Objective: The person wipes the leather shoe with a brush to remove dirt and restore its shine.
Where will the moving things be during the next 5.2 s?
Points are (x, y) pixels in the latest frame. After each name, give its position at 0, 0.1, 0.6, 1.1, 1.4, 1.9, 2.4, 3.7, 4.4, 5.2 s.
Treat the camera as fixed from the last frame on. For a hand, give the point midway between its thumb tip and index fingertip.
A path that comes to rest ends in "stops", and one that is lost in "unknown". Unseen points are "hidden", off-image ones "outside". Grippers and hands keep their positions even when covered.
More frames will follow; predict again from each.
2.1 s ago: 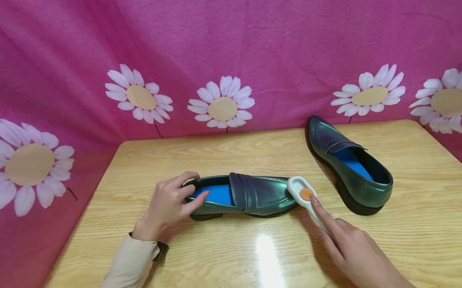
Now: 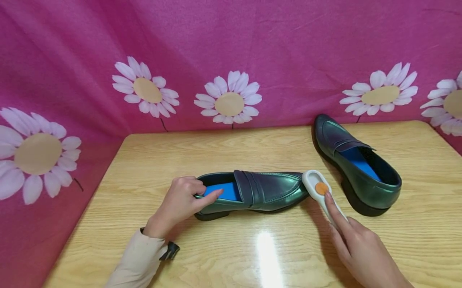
white shoe brush with orange button: (323, 194) (318, 197) (318, 198) (285, 212) (278, 212) (266, 210) (272, 203) (276, 191) (264, 196) (258, 194)
right hand: (321, 210) (317, 212) (315, 214) (289, 224) (284, 225) (274, 224) (277, 217) (278, 205) (270, 209) (265, 203)

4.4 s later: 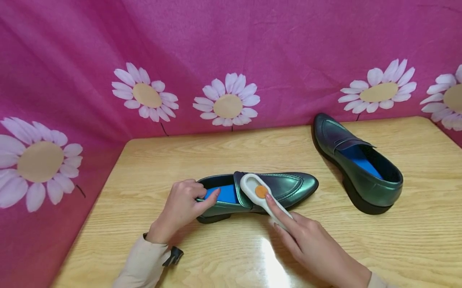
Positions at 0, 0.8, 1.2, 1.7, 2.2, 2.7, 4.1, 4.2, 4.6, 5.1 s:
white shoe brush with orange button: (264, 197) (258, 195) (254, 185) (252, 193) (247, 195) (256, 186) (275, 178) (274, 181) (269, 184) (268, 203)
right hand: (271, 210) (265, 204) (260, 196) (257, 206) (253, 206) (261, 198) (278, 187) (279, 190) (272, 193) (272, 214)

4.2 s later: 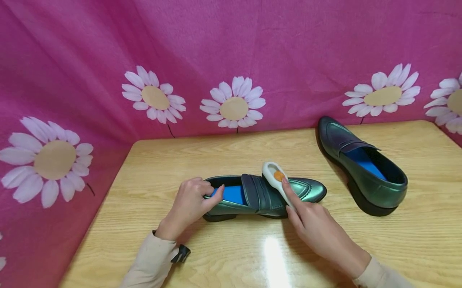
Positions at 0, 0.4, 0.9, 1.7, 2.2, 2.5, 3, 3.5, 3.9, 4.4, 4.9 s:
white shoe brush with orange button: (280, 182) (275, 185) (274, 203) (270, 189) (282, 198) (276, 181) (297, 218) (279, 182) (287, 206) (286, 184) (309, 186)
right hand: (285, 191) (278, 193) (278, 215) (274, 200) (286, 212) (281, 189) (298, 232) (282, 192) (289, 220) (289, 194) (310, 196)

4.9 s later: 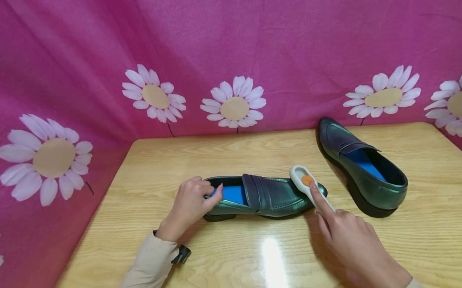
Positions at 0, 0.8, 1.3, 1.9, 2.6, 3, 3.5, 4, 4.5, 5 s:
white shoe brush with orange button: (310, 186) (287, 211) (317, 200) (326, 193) (329, 197) (301, 217) (334, 196) (305, 217) (294, 225) (335, 198)
right hand: (310, 197) (294, 225) (317, 214) (326, 208) (330, 212) (305, 228) (334, 211) (310, 232) (301, 238) (334, 212)

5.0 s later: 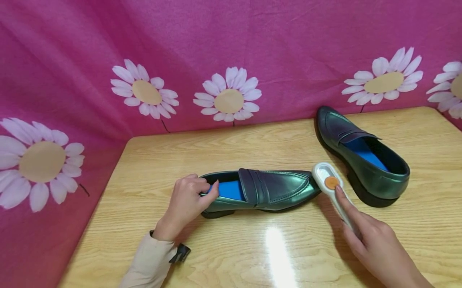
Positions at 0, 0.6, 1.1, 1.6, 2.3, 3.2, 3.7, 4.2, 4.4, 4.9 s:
white shoe brush with orange button: (334, 190) (297, 215) (331, 193) (294, 219) (313, 203) (315, 201) (336, 190) (323, 196) (330, 192) (315, 202)
right hand: (333, 205) (304, 229) (331, 208) (302, 232) (316, 217) (318, 216) (334, 205) (325, 210) (330, 205) (317, 213)

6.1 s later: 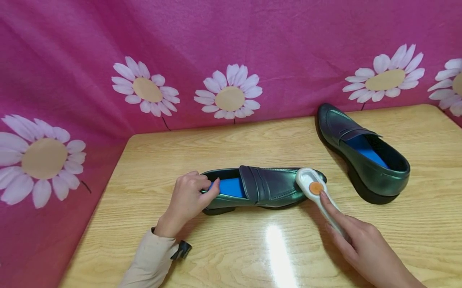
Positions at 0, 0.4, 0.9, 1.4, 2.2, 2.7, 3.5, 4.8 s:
iridescent green leather loafer: (261, 188) (261, 189) (260, 189) (259, 189) (255, 182) (255, 184) (258, 200) (258, 191)
white shoe brush with orange button: (319, 195) (305, 178) (313, 175) (302, 175) (316, 174) (328, 180) (340, 185) (340, 185)
left hand: (214, 190) (215, 190) (207, 177) (200, 180) (200, 187) (201, 205) (204, 232) (203, 230)
right hand: (322, 206) (309, 188) (315, 186) (305, 185) (317, 186) (325, 194) (340, 197) (336, 199)

